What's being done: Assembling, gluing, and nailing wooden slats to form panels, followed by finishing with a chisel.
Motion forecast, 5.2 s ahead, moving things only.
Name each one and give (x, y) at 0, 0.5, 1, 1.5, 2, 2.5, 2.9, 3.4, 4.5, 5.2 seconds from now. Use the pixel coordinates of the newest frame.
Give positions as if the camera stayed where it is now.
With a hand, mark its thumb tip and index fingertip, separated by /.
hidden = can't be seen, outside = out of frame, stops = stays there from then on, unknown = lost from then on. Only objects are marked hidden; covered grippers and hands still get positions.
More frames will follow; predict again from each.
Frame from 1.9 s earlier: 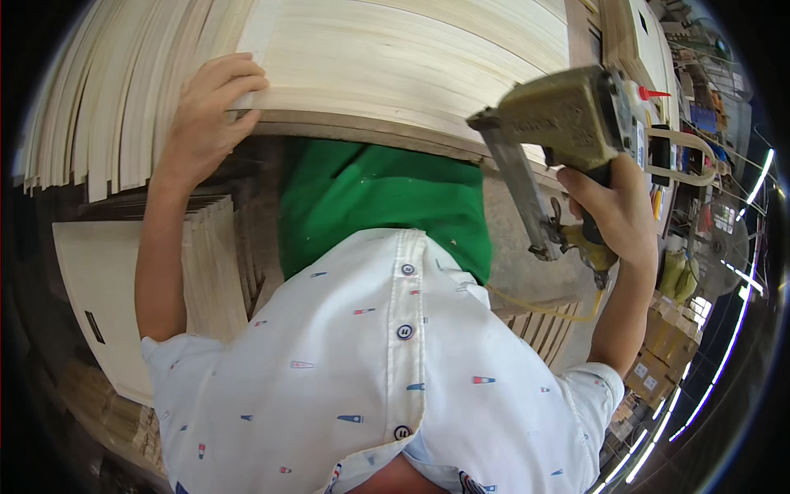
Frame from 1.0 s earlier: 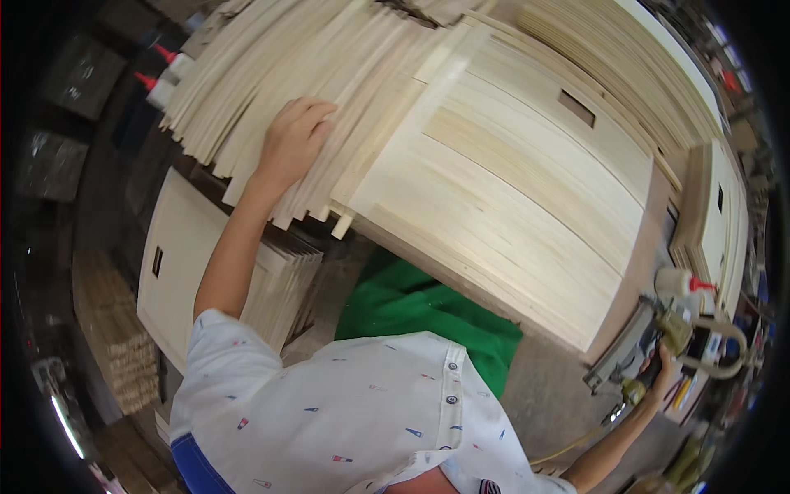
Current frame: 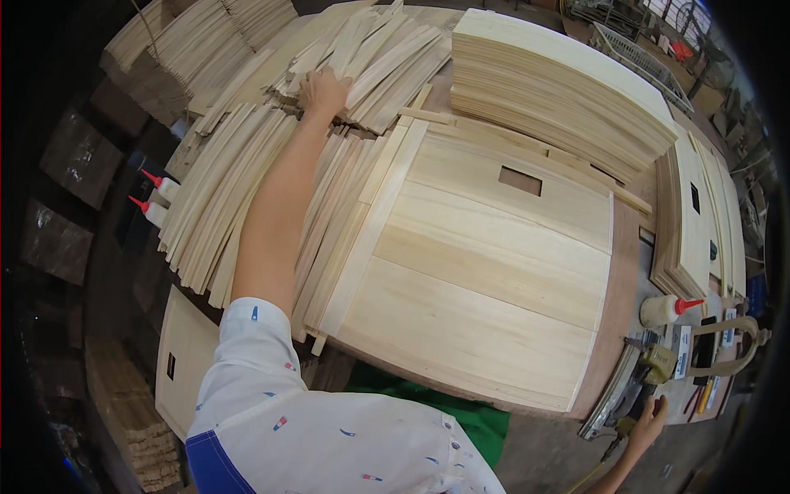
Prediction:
olive pneumatic nail gun: (647, 374) (647, 374) (647, 374) (647, 374) (647, 374) (647, 374) (647, 374) (643, 379) (645, 222) (656, 368)
thin wooden slat: (347, 42) (358, 98) (579, 253) (615, 294) (608, 306) (592, 336) (593, 324) (599, 301) (602, 297) (591, 320)
left hand: (343, 81)/(329, 76) (354, 162)/(346, 149) (504, 417)/(523, 376) (581, 341)/(596, 325) (578, 343)/(593, 328) (607, 314)/(617, 302) (607, 298)/(611, 285) (602, 306)/(612, 293) (603, 304)/(609, 295) (602, 295)/(607, 282)
right hand: (651, 399)/(661, 396) (584, 312)/(589, 293) (558, 347)/(566, 321) (594, 362)/(614, 349) (592, 348)/(610, 337) (580, 341)/(594, 340) (608, 336)/(623, 331) (644, 381)/(643, 382) (644, 196)/(645, 207) (662, 342)/(664, 333)

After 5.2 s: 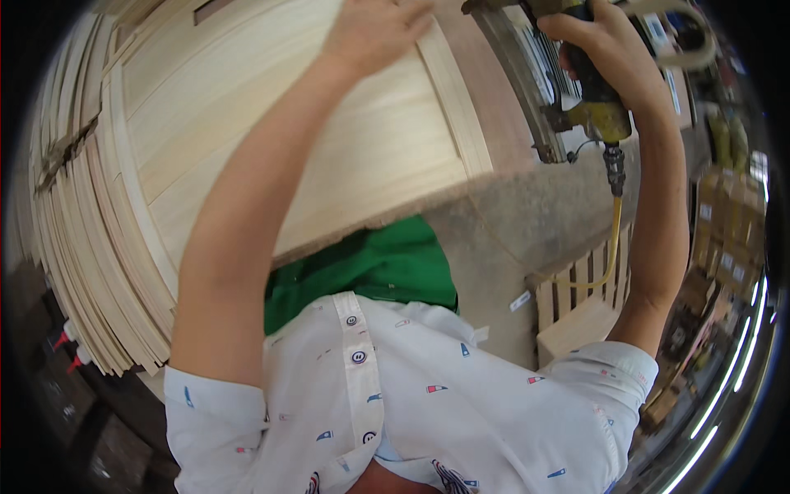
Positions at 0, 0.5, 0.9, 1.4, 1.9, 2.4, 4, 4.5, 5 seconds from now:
olive pneumatic nail gun: (570, 59) (586, 208) (588, 236) (560, 236) (573, 216) outside outside (514, 48) (550, 116)
thin wooden slat: (438, 56) (461, 94) (461, 88) (455, 80) (430, 30) (426, 18) (416, 20) (426, 39) (426, 39)
left hand: (426, 20)/(425, 5) (468, 121)/(482, 112) (463, 119)/(480, 108) (462, 123)/(480, 110) (464, 132)/(479, 106) (449, 129)/(461, 90) (441, 135)/(457, 111) (442, 139)/(457, 126) (397, 80)/(409, 75)
right hand: (551, 19)/(549, 10) (584, 160)/(578, 160) (583, 205)/(585, 197) (547, 232)/(560, 225) (570, 229)/(575, 224) outside outside (514, 49)/(527, 61) (549, 132)/(558, 135)

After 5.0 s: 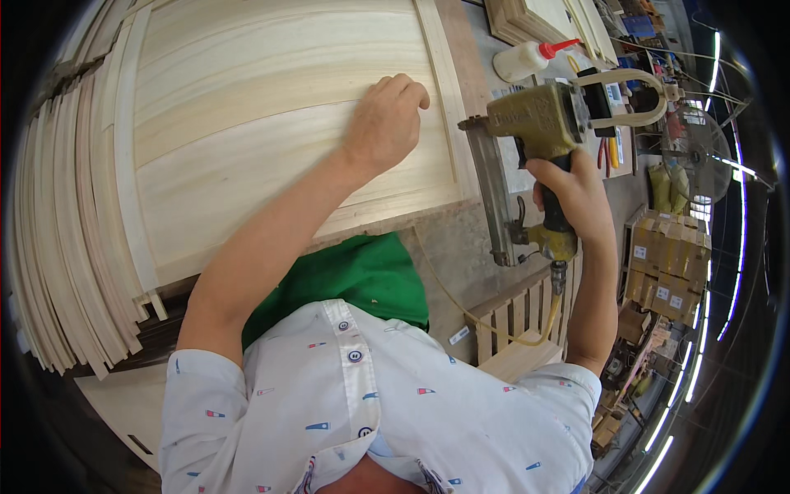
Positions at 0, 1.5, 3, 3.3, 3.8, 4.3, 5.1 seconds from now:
olive pneumatic nail gun: (537, 151) (544, 127) stops
thin wooden slat: (447, 84) (446, 58) (110, 390) (128, 370) (123, 356) (120, 366) (117, 392)
wooden panel with handle slot: (281, 105) (270, 110) (173, 440) (187, 418) (181, 411) (173, 431) (169, 438)
left hand: (409, 105)/(421, 103) (280, 257)/(267, 233) outside (256, 483)/(260, 482) (256, 479)/(267, 479) (254, 484)/(262, 477) (182, 483)/(175, 483)
right hand: (533, 163)/(536, 167) (478, 143)/(480, 121) (127, 396)/(116, 379) (157, 367)/(132, 351) (185, 348)/(139, 351) (176, 360)/(149, 359) (243, 388)/(220, 376)

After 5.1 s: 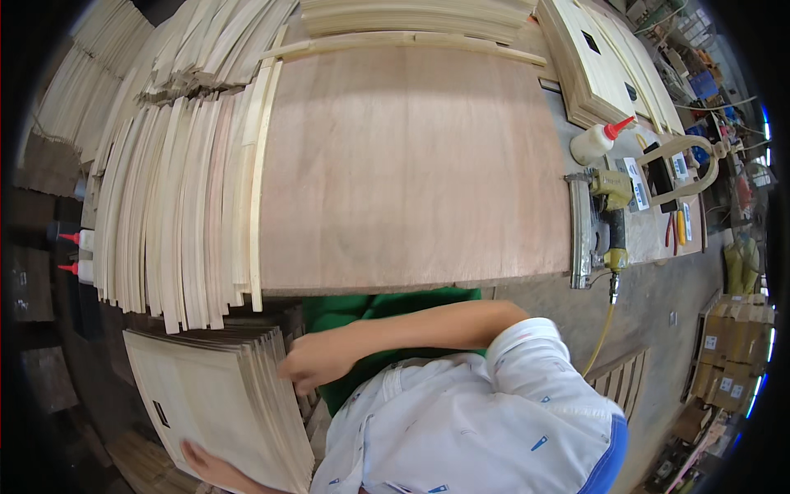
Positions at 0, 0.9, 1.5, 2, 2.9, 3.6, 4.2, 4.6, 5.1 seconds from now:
yellow-handled chisel: (680, 222) (680, 222) (680, 222) (682, 235) (740, 250) (455, 157) (421, 81) (364, 47) (360, 50)
left hand: (191, 446)/(183, 444) (397, 216)/(404, 199) (359, 250)/(366, 231) (310, 242)/(308, 231) (344, 243)/(335, 218) (288, 255)/(268, 221) (394, 110)/(383, 90) (366, 60)/(331, 49) (363, 53)/(325, 45)
right hand: (307, 389)/(289, 373) (496, 79)/(502, 76) (659, 235)/(657, 227) (679, 249)/(679, 252) (743, 241)/(729, 251) (477, 186)/(480, 177) (444, 95)/(446, 85) (386, 54)/(380, 41) (380, 55)/(375, 42)

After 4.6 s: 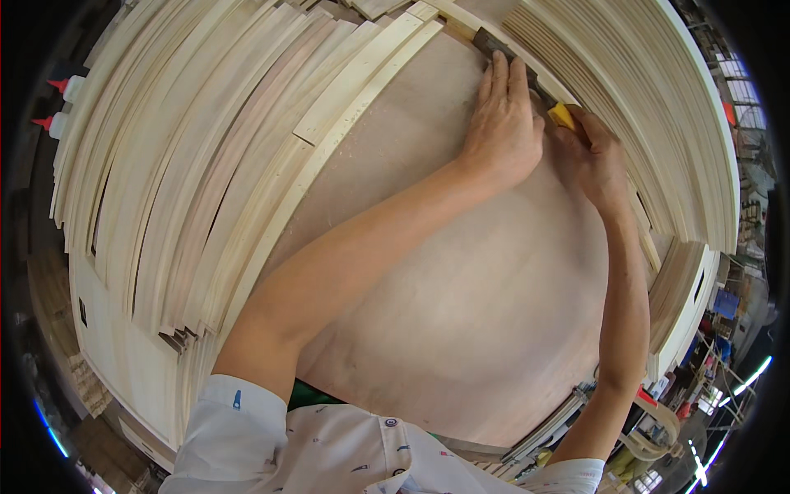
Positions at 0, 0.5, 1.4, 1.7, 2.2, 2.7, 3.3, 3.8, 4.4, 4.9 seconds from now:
yellow-handled chisel: (543, 94) (533, 90) (526, 82) (529, 81) (522, 72) (527, 76) (518, 69) (526, 75) (549, 96) (539, 93)
left hand: (536, 119)/(509, 61) (541, 109)/(509, 51) (532, 110)/(508, 52) (534, 112)/(512, 53) (535, 114)/(513, 54) (534, 116)/(516, 58) (522, 106)/(502, 48) (531, 111)/(516, 51) (543, 129)/(539, 71) (534, 124)/(529, 66)
right hand: (560, 131)/(566, 107) (553, 125)/(560, 103) (547, 116)/(550, 93) (549, 114)/(552, 92) (543, 109)/(546, 85) (546, 113)/(549, 91) (533, 100)/(538, 79) (542, 107)/(545, 82) (562, 128)/(569, 108) (553, 124)/(560, 103)

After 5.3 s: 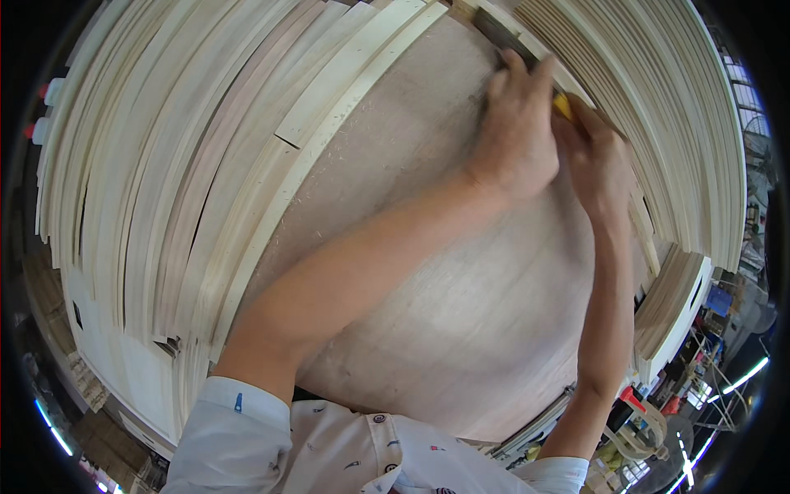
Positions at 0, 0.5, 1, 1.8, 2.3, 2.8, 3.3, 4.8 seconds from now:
yellow-handled chisel: (548, 84) (550, 97) (537, 79) (527, 63) (518, 56) (562, 216) (542, 315) (553, 167)
left hand: (546, 122)/(546, 59) (538, 123)/(543, 62) (531, 118)/(532, 53) (533, 102)/(525, 39) (524, 92)/(513, 30) (431, 25)/outside (518, 84)/(494, 20) (563, 183)/(551, 174)
right hand: (561, 120)/(571, 97) (559, 126)/(568, 104) (548, 113)/(558, 90) (544, 99)/(550, 75) (536, 95)/(541, 71) (553, 247)/(547, 229) (518, 332)/(514, 318) (551, 243)/(556, 215)

